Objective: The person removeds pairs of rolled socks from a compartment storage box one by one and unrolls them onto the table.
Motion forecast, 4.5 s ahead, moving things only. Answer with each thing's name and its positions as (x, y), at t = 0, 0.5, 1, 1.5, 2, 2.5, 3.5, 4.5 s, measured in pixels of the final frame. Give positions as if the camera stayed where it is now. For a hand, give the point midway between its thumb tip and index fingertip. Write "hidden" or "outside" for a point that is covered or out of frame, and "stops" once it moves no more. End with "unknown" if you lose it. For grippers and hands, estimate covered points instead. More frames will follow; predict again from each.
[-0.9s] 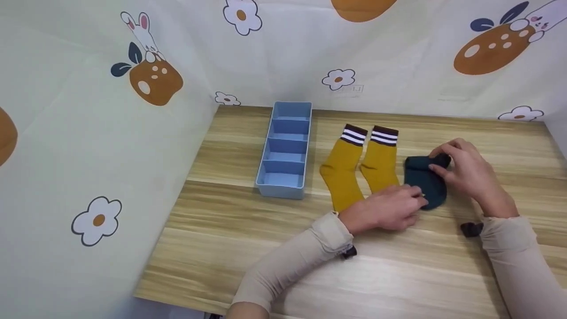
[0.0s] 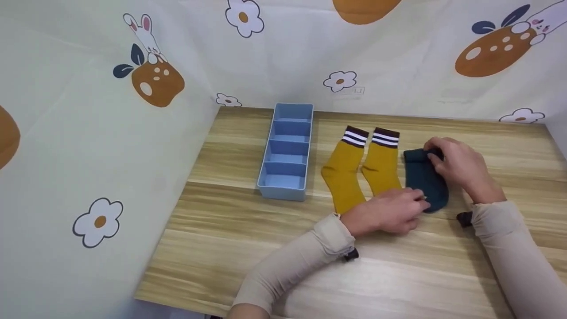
dark green ankle sock: (426, 178) (427, 179) (428, 179) (428, 177) (430, 176) (430, 175) (431, 176) (438, 177)
left hand: (421, 219) (421, 221) (421, 222) (422, 222) (423, 224) (418, 211) (404, 192) (410, 190)
right hand: (425, 156) (421, 156) (421, 152) (422, 144) (423, 144) (429, 147) (444, 166) (449, 164)

